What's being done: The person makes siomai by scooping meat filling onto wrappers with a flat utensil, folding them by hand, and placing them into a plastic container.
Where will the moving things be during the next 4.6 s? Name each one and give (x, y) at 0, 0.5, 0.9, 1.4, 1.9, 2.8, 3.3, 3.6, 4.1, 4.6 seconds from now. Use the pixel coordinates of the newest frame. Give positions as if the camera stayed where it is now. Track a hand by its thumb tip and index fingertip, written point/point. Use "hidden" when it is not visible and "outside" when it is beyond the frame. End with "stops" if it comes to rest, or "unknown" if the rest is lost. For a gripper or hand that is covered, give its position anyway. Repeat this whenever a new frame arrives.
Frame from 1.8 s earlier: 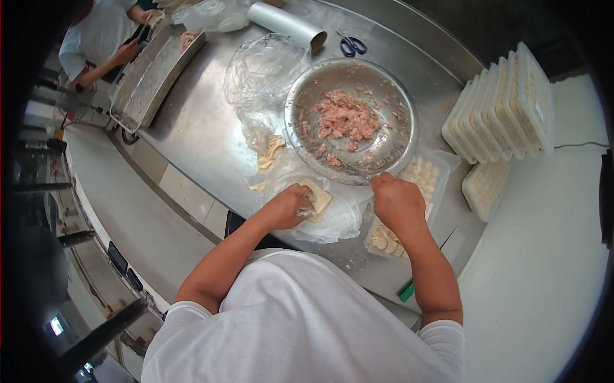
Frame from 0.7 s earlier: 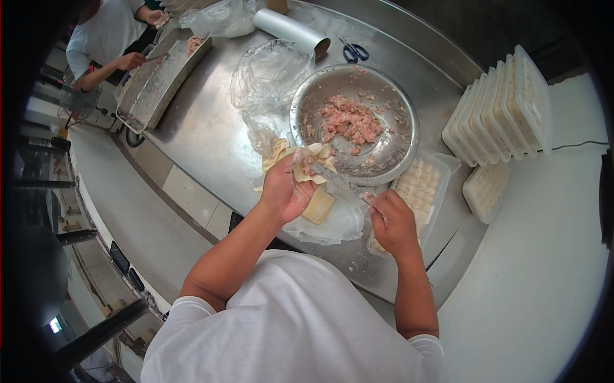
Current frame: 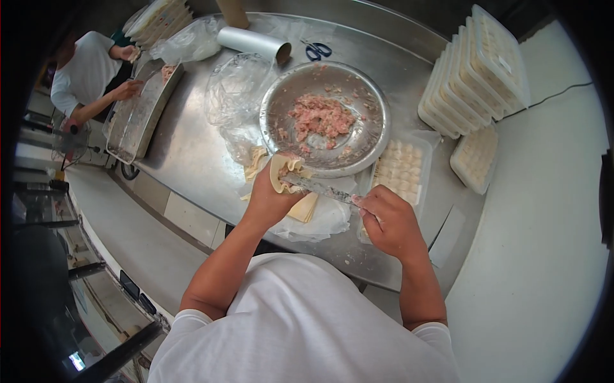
flat metal spatula: (321, 189) (412, 185) (436, 185) (461, 202) (400, 178) (330, 155) (325, 170) (317, 172) (310, 185) (331, 200)
yellow siomai wrapper: (286, 174) (339, 180) (392, 213) (385, 223) hidden hidden hidden hidden hidden hidden
yellow siomai wrapper: (304, 207) (304, 207) (304, 207) (304, 207) (304, 207) (301, 199) (277, 186) (263, 173) (278, 168) (302, 187)
left hand: (307, 187)/(299, 159) (358, 175)/(365, 174) (389, 220)/(404, 206) (380, 229)/(388, 220) (331, 214)/(342, 201) (296, 218)/(302, 209) (264, 184)/(268, 183) (245, 164)/(264, 154) (259, 157)/(278, 148) (307, 193)/(305, 172)
right hand: (368, 211)/(361, 201) (368, 217)/(371, 208) (403, 212)/(405, 204) (436, 223)/(436, 222) (407, 192)/(403, 181) (365, 160)/(355, 155) (359, 180)/(353, 173) (353, 192)/(346, 181) (349, 206)/(337, 195) (377, 222)/(368, 210)

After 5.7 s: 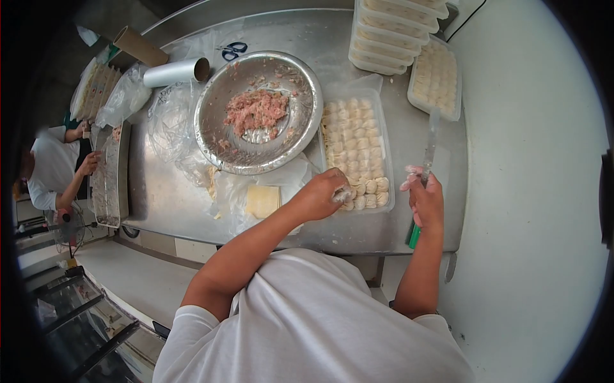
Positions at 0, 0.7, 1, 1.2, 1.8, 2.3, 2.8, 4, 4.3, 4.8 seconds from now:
flat metal spatula: (430, 144) (336, 137) (269, 113) (250, 139) (246, 143) (240, 180) (233, 181) (397, 136) (447, 144) (378, 118)
yellow siomai wrapper: (263, 200) (263, 200) (263, 200) (263, 197) (205, 191) (211, 186) (202, 188) (363, 179) (377, 170) hidden
left hand: (344, 199)/(349, 188) (316, 199)/(328, 183) (270, 217)/(273, 206) (270, 219)/(272, 209) (188, 192)/(198, 177) (195, 180)/(203, 167) (183, 184)/(192, 167) (365, 185)/(371, 171) (377, 175)/(378, 165) (346, 186)/(360, 167)
right hand: (411, 174)/(409, 168) (352, 150)/(347, 141) (278, 130)/(276, 126) (272, 140)/(272, 139) (276, 136)/(270, 133) (282, 181)/(271, 175) (282, 186)/(268, 179) (382, 179)/(380, 171) (424, 172)/(422, 170) (391, 155)/(390, 142)

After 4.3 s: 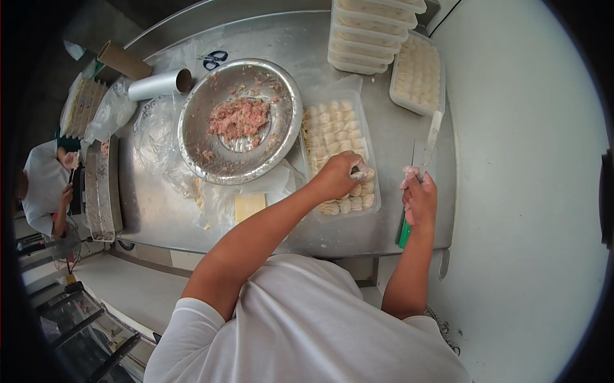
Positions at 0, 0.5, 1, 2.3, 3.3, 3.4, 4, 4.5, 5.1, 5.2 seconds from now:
flat metal spatula: (431, 142) (358, 120) (259, 137) (220, 162) (250, 189) (259, 173) (393, 140) (413, 138) (260, 118) (250, 131)
yellow siomai wrapper: (249, 206) (249, 206) (252, 206) (199, 203) (227, 197) (219, 184) (335, 193) (353, 178) hidden hidden
left hand: (361, 177)/(362, 168) (329, 191)/(341, 171) (255, 226)/(256, 216) (176, 204)/(188, 190) (236, 198)/(225, 189) (234, 186)/(224, 180) (336, 202)/(344, 181) (351, 183)/(356, 166) (255, 230)/(258, 219) (256, 230)/(258, 220)
right hand: (409, 172)/(407, 170) (373, 157)/(371, 144) (282, 141)/(285, 144) (252, 151)/(244, 150) (303, 183)/(287, 175) (317, 178)/(308, 168) (353, 183)/(349, 175) (396, 173)/(397, 168) (281, 132)/(280, 132) (278, 137)/(279, 139)

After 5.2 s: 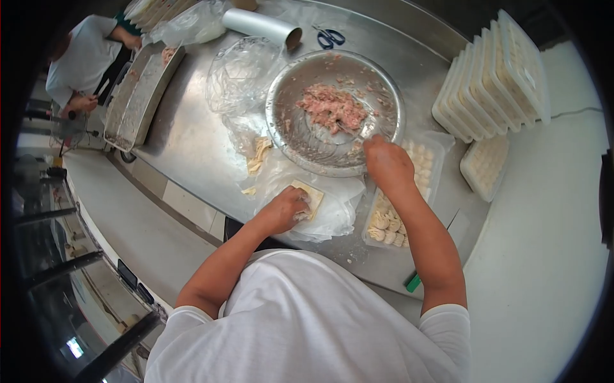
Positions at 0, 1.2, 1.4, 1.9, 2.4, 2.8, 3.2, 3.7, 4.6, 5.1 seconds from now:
flat metal spatula: (353, 132) (322, 188) (324, 194) (329, 201) (400, 185) (442, 206) (472, 217) (378, 155) (364, 154) (361, 168)
yellow siomai wrapper: (309, 198) (281, 176) (283, 171) (299, 182) (371, 205) (402, 225) (401, 214) hidden hidden hidden
yellow siomai wrapper: hidden (307, 203) (307, 203) (307, 203) (307, 203) (307, 203) (307, 203) (307, 203) (304, 197) (297, 190)
left hand: (301, 220)/(308, 212) (260, 161)/(277, 152) (262, 162)/(280, 154) (314, 199)/(308, 167) (377, 195)/(386, 191) (399, 232)/(410, 220) (391, 219)/(407, 209) (346, 220)/(360, 209) (301, 212)/(301, 206) (272, 180)/(284, 177)
right hand: (377, 154)/(374, 155) (365, 209)/(357, 198) (368, 214)/(359, 203) (377, 226)/(370, 213) (366, 224)/(369, 215) (415, 231)/(413, 222) (446, 232)/(445, 228) (411, 185)/(407, 174) (383, 181)/(377, 175) (382, 188)/(380, 181)

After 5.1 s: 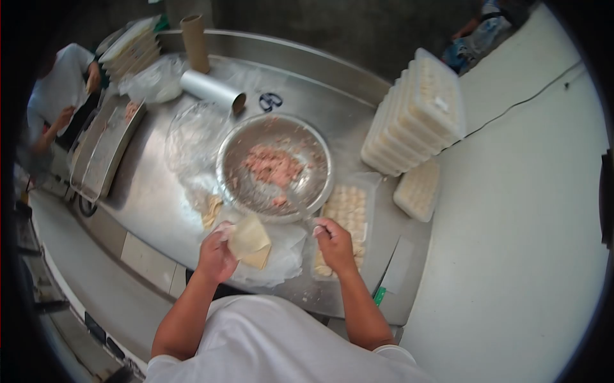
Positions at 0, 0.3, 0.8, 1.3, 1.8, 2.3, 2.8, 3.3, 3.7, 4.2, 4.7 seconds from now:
flat metal spatula: (299, 213) (291, 217) (272, 224) (284, 234) (356, 219) (369, 223) (394, 230) (298, 181) (291, 207) (289, 210) (261, 222)
yellow siomai wrapper: (248, 236) (237, 214) (246, 207) (255, 218) (313, 230) (327, 248) (335, 251) hidden hidden hidden hidden
yellow siomai wrapper: (257, 257) (257, 257) (257, 257) (257, 257) (257, 257) (257, 257) (257, 257) (259, 248) (257, 244) (234, 239) (223, 225)
left hand: (225, 229)/(235, 225) (217, 205)/(236, 192) (231, 198)/(246, 191) (265, 232)/(261, 207) (328, 230)/(331, 231) (324, 254)/(336, 244) (324, 253)/(338, 246) (252, 267)/(258, 258) (251, 258)/(255, 252) (223, 227)/(234, 224) (212, 216)/(223, 212)
right hand: (320, 227)/(317, 221) (325, 237)/(321, 227) (309, 241)/(303, 232) (322, 251)/(316, 242) (322, 254)/(322, 246) (356, 253)/(357, 249) (376, 253)/(377, 250) (326, 195)/(321, 190) (320, 209)/(317, 210) (320, 208)/(317, 209) (301, 227)/(290, 222)

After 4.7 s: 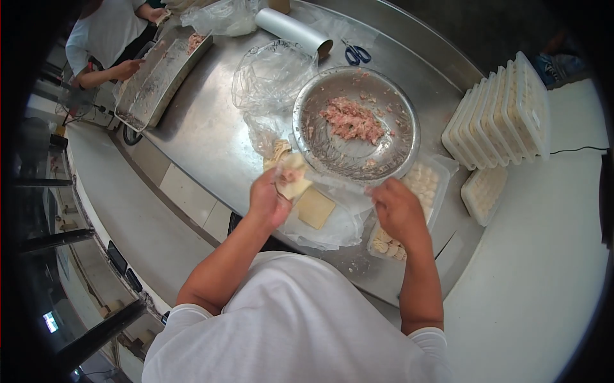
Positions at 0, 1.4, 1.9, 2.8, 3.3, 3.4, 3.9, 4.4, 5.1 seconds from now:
flat metal spatula: (338, 184) (336, 176) (362, 193) (449, 206) (469, 227) (460, 229) (458, 230) (409, 163) (381, 169)
yellow siomai wrapper: (292, 176) (304, 166) (334, 168) (407, 222) (418, 216) (422, 219) (424, 228) hidden hidden
left hand: (281, 164)/(293, 163) (283, 148)/(303, 147) (312, 156)/(336, 145) (409, 221)/(414, 210) (417, 221)/(419, 214) (420, 224)/(422, 217) (416, 233)/(428, 223) (319, 226)/(329, 216) (312, 224)/(319, 218)
right hand: (379, 200)/(370, 191) (380, 198)/(372, 190) (405, 225)/(403, 214) (411, 231)/(405, 221) (443, 237)/(442, 236) (437, 238)/(435, 236) (437, 241)/(434, 239) (432, 197)/(431, 186) (415, 175)/(404, 171)

